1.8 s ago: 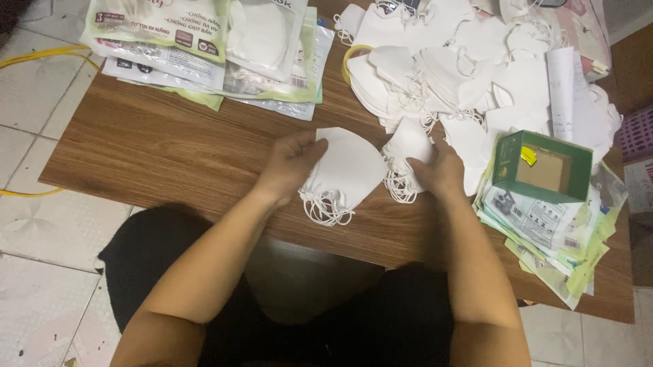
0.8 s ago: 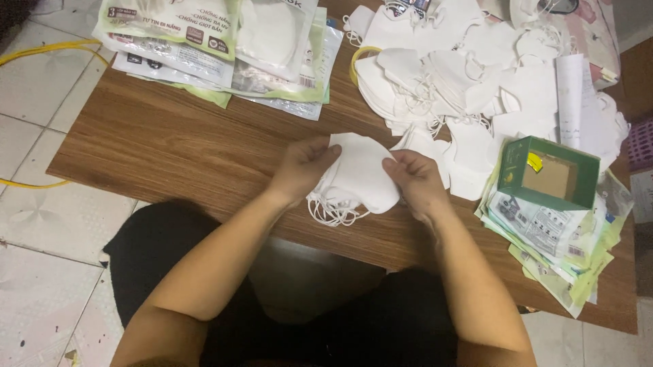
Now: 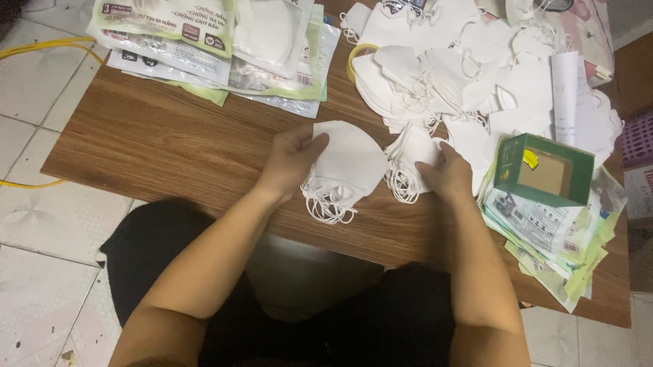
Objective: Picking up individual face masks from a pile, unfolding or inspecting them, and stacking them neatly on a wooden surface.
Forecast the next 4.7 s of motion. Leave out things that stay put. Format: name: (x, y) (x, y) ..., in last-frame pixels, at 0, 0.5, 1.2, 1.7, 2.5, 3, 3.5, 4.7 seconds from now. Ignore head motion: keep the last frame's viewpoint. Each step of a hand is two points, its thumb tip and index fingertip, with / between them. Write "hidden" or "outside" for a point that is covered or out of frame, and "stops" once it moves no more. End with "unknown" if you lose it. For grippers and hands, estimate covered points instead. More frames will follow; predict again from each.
stack of white face masks: (342, 171) (344, 172) (335, 184) (349, 188) (339, 169) (336, 172) (342, 187) (338, 170)
white face mask: (415, 153) (413, 153) (371, 180) (357, 184) (344, 157) hidden hidden hidden
white face mask: hidden hidden hidden hidden (412, 152) (391, 177) (359, 182) (344, 159)
left hand: (326, 137)/(332, 130) (329, 138)/(333, 133) (339, 151)/(343, 147) (347, 163)/(348, 156) (323, 135)/(326, 130) (331, 142)/(333, 137) (343, 158)/(345, 147) (330, 139)/(330, 133)
right hand: (419, 165)/(443, 147) (421, 165)/(434, 151) (379, 169)/(383, 166) (363, 174)/(367, 172) (418, 165)/(435, 143) (405, 156)/(409, 151) (374, 162)/(377, 161) (439, 144)/(444, 141)

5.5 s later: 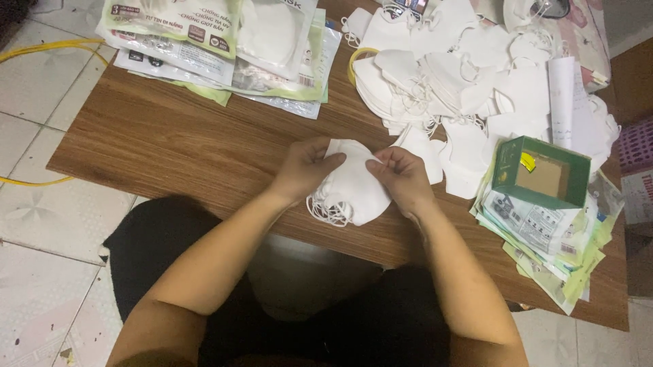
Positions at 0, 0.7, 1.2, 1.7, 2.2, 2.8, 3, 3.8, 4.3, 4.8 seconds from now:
stack of white face masks: (347, 183) (354, 183) (344, 166) (354, 181) (346, 187) (347, 187) (340, 196) (345, 178) (355, 175) (368, 174)
white face mask: (356, 179) (361, 177) (352, 152) (362, 172) hidden hidden hidden hidden hidden hidden
white face mask: hidden hidden (413, 150) (412, 148) (409, 149) (415, 136) (375, 165) (352, 170) hidden hidden
left hand: (344, 156)/(344, 147) (345, 174)/(361, 163) (331, 152)/(343, 135) (344, 170)/(355, 153) (337, 179)/(349, 164) (340, 179)/(350, 164) (352, 162)/(348, 164) (334, 157)/(330, 157) (353, 153)/(343, 151) (358, 143)/(357, 137)
right hand: (369, 164)/(373, 162) (376, 163)/(377, 162) (418, 167)/(442, 153) (421, 170)/(437, 154) (419, 167)/(441, 147) (429, 150)/(436, 135) (389, 173)/(394, 147) (423, 182)/(433, 168) (430, 166)/(443, 156) (421, 170)/(442, 151)

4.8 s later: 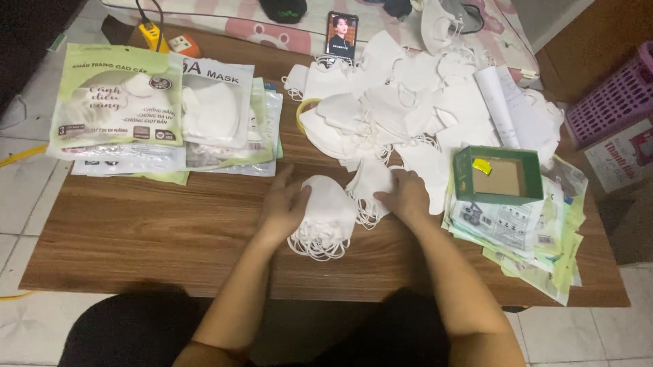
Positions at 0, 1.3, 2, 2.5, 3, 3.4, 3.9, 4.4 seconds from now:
white face mask: (371, 183) (341, 215) (310, 195) (313, 197) hidden hidden hidden hidden
white face mask: hidden hidden (375, 181) (375, 180) (380, 177) (338, 212) (318, 198) (309, 194)
left hand: (307, 189)/(307, 183) (312, 197)/(322, 193) (270, 187)/(280, 178) (272, 186)/(280, 181) (284, 190)/(292, 182) (305, 196)/(314, 190) (287, 191)/(291, 179) (271, 185)/(277, 177)
right hand: (379, 195)/(396, 173) (356, 204)/(356, 195) (382, 190)/(399, 168) (382, 196)/(398, 168) (402, 167)/(405, 162) (359, 197)/(358, 195) (378, 181)/(381, 169) (384, 192)/(397, 169)

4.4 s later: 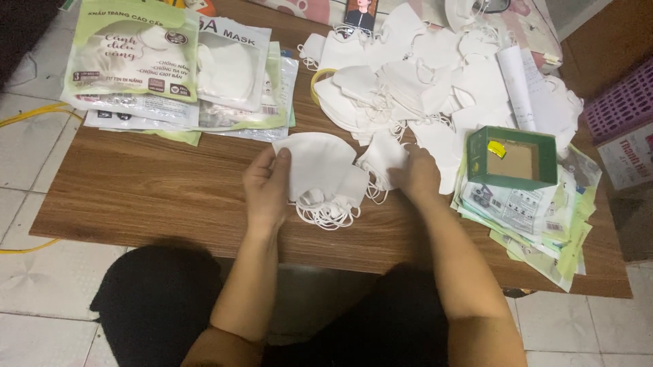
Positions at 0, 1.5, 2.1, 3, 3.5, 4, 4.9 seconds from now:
stack of white face masks: (324, 178) (325, 180) (323, 180) (333, 193) (322, 179) stops
white face mask: (384, 157) (325, 166) hidden hidden hidden hidden hidden
white face mask: hidden (384, 157) (400, 138) (341, 186) (321, 163) (319, 164) hidden
white face mask: hidden hidden hidden hidden (384, 157) (383, 158) (371, 163)
left hand: (282, 151)/(289, 143) (288, 154)/(291, 146) (287, 153)/(289, 145) (323, 169)/(324, 161) (283, 153)/(286, 147) (281, 153)/(285, 146) (294, 156)/(298, 148)
right hand: (393, 171)/(408, 148) (387, 175)/(405, 153) (426, 138)/(428, 134) (354, 173)/(353, 172) (388, 169)/(403, 153) (386, 173)/(405, 154) (380, 163)/(384, 146)

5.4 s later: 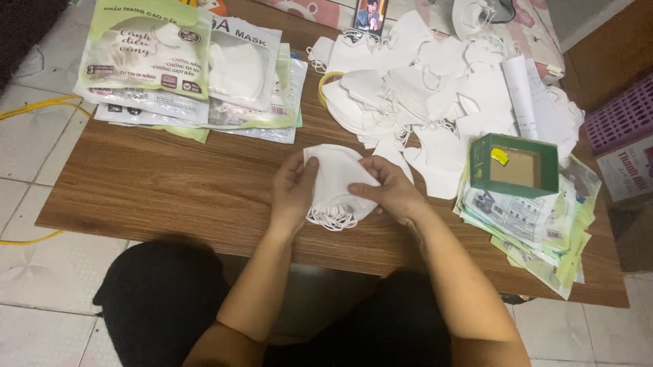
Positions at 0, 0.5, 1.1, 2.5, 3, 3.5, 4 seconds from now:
stack of white face masks: (337, 189) (338, 187) (321, 179) (339, 191) (338, 203) (332, 196) (380, 181)
white face mask: (342, 181) (340, 181) (309, 161) hidden hidden hidden hidden
white face mask: (391, 154) (391, 154) (388, 164) (398, 163) (344, 188) (288, 148) (300, 156)
left hand: (314, 160)/(318, 152) (322, 162)/(322, 152) (278, 150)/(283, 142) (321, 176)/(327, 165) (323, 169)/(326, 167) (252, 152)/(260, 149) (263, 150)/(266, 141)
right hand: (350, 188)/(355, 171) (348, 193)/(352, 176) (394, 176)/(407, 161) (417, 151)/(415, 146) (355, 174)/(357, 173) (333, 192)/(352, 157) (387, 180)/(408, 155)

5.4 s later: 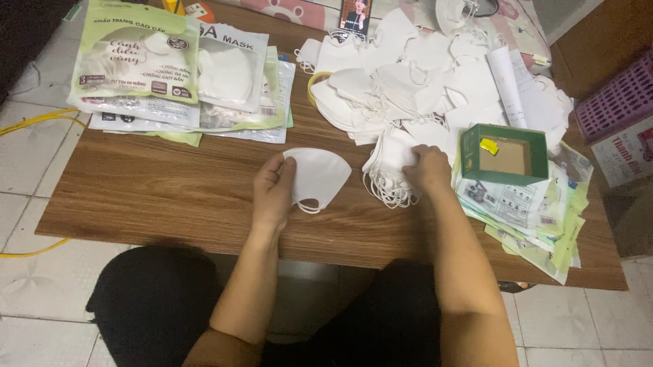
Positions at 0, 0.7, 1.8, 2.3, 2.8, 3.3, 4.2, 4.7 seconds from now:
white face mask: (318, 175) (318, 175) (306, 175) (318, 189) (317, 182) (319, 181) (317, 182) (309, 179)
white face mask: (397, 153) (395, 153) (342, 184) (329, 190) (321, 180) (322, 179) (320, 180) (312, 176)
white face mask: hidden hidden hidden hidden (389, 152) (390, 154) (389, 156) (373, 179)
left hand: (289, 160)/(297, 153) (289, 159)/(298, 153) (296, 162)/(305, 159) (304, 165)/(311, 161) (293, 162)/(303, 157) stops
right hand: (408, 170)/(417, 152) (409, 169)/(415, 154) (350, 173)/(354, 169) (333, 178)/(337, 180) (395, 160)/(405, 146) (393, 168)/(410, 148) (390, 169)/(400, 161) (376, 173)/(378, 166)

